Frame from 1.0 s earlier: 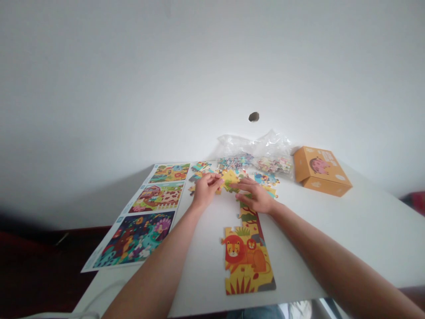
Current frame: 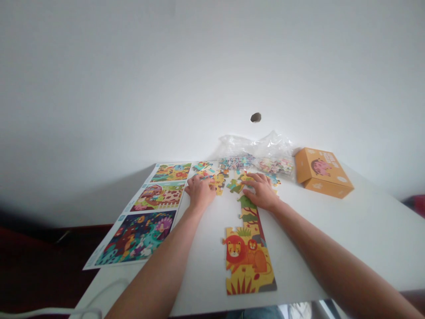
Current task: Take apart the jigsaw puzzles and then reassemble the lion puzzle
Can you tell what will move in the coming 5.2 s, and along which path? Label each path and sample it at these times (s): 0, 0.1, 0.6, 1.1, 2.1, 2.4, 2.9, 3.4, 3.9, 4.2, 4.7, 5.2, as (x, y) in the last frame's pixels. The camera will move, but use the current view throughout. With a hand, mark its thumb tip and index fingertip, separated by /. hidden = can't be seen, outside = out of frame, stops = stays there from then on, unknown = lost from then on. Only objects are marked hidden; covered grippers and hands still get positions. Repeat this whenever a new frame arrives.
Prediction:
blue and green treetop puzzle piece: hidden hidden hidden hidden hidden hidden (207, 183) (198, 172) (231, 186) (226, 188) (226, 190) (230, 192)
orange animal puzzle piece: hidden hidden hidden hidden hidden hidden (206, 201) (194, 198) stops
left hand: (214, 184)/(214, 182) (219, 184)/(215, 183) (226, 188)/(224, 179) (204, 187)/(206, 179) (212, 189)/(221, 179) (214, 187)/(216, 175) (209, 187)/(207, 175) (196, 173)/(190, 166) (228, 182)/(226, 177) (223, 179)/(223, 179) (225, 183)/(225, 181) (229, 184)/(225, 183)
right hand: (244, 190)/(241, 184) (244, 191)/(240, 185) (240, 196)/(236, 185) (239, 200)/(235, 189) (239, 200)/(235, 189) (239, 198)/(237, 190) (241, 196)/(238, 190) (242, 193)/(239, 185) (240, 187)/(240, 195) (243, 203)/(241, 193) (244, 203)/(240, 194) (241, 202)/(236, 176)

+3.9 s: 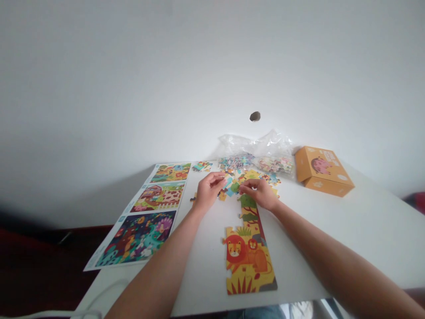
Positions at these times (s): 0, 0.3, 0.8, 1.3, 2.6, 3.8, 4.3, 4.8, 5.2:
blue and green treetop puzzle piece: (231, 185) (226, 187) (226, 190) (230, 192) (232, 189) (232, 203) stops
left hand: (228, 181)/(226, 177) (223, 178)/(223, 178) (225, 182)/(225, 181) (229, 183)/(225, 182) (227, 184)/(228, 179) (229, 195)/(228, 193) (230, 196)/(227, 197) stops
right hand: (240, 187)/(240, 194) (244, 203)/(242, 192) (244, 202)/(240, 194) (241, 202)/(236, 176) (240, 199)/(238, 180) (257, 180)/(253, 179) (239, 211)/(234, 195) stops

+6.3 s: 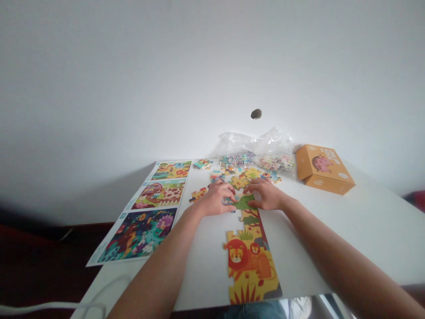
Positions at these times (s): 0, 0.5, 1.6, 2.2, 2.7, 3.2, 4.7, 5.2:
left hand: (235, 210)/(235, 204) (235, 210)/(238, 186) (239, 213)/(240, 196) (239, 212)/(240, 186) (212, 188)/(214, 181) (211, 184)/(213, 176) (231, 192)/(232, 190) (232, 193)/(234, 190)
right hand: (250, 204)/(246, 195) (243, 208)/(235, 197) (242, 202)/(239, 199) (249, 203)/(239, 203) (265, 180)/(259, 179) (267, 187)/(257, 183) (245, 187)/(246, 181) (251, 181)/(253, 179)

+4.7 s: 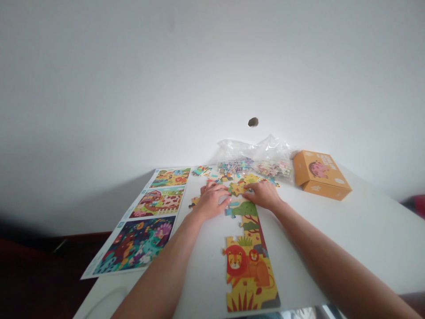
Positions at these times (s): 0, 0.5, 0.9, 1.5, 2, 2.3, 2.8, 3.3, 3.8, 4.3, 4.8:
yellow puzzle piece with grass tuft: (250, 180) (252, 180) (252, 179) (248, 176) (240, 179) (233, 182) (233, 187) stops
left hand: (231, 199)/(232, 196) (231, 200)/(233, 197) (225, 194)/(224, 196) (222, 193)/(220, 191) (234, 195)/(228, 172) (231, 187)/(229, 176) (227, 185)/(223, 177) (227, 185)/(223, 181) (227, 187)/(227, 181) stops
right hand: (245, 194)/(246, 187) (250, 187)/(252, 186) (253, 182)/(256, 185) (257, 176)/(257, 178) (251, 180)/(251, 183) (235, 194)/(237, 194) (241, 188)/(244, 195) (242, 189)/(247, 197) (243, 189)/(247, 197) (244, 190)/(244, 195) (245, 190)/(244, 195)

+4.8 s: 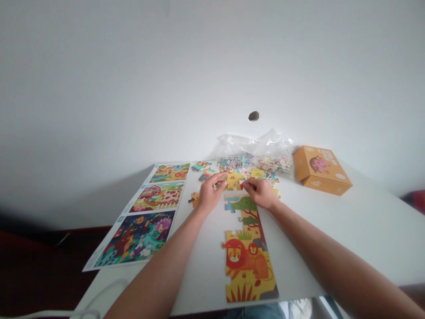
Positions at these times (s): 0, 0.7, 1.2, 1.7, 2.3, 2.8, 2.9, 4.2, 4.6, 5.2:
yellow puzzle piece with grass tuft: (234, 181) (235, 182) (235, 181) (235, 182) (235, 182) (247, 178) (247, 178) (247, 178) hidden hidden
pink and teal puzzle piece: hidden hidden hidden hidden hidden (209, 174) (209, 174) (225, 172) (237, 177) (244, 178)
left hand: (225, 182)/(227, 174) (225, 183)/(228, 176) (226, 183)/(228, 175) (226, 183)/(228, 175) (227, 183)/(228, 175) (214, 186)/(211, 179) (214, 186)/(210, 178) (220, 183)/(219, 169) (227, 185)/(229, 171) (213, 185)/(206, 176)
right hand: (245, 185)/(243, 190) (246, 186)/(242, 187) (246, 186)/(241, 187) (246, 186)/(241, 186) (246, 186)/(241, 186) (253, 180)/(253, 182) (254, 180)/(254, 182) (247, 180)/(247, 182) (243, 181)/(245, 188) (249, 179)/(250, 185)

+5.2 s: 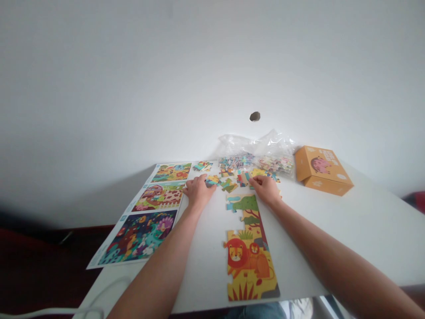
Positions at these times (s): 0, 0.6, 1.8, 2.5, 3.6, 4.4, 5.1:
orange and blue puzzle piece: (212, 181) (214, 171) (221, 176) (220, 184) stops
teal and orange puzzle piece: (203, 166) (203, 166) (203, 166) (203, 166) (207, 169) stops
left hand: (214, 185)/(207, 176) (216, 176)/(214, 172) (219, 179)/(218, 176) (213, 185)/(219, 181) (212, 171)/(205, 165) (214, 171)/(208, 164) (210, 166)/(208, 166)
right hand: (250, 179)/(251, 185) (247, 180)/(248, 179) (249, 180)/(249, 187) (247, 187)/(242, 183) stops

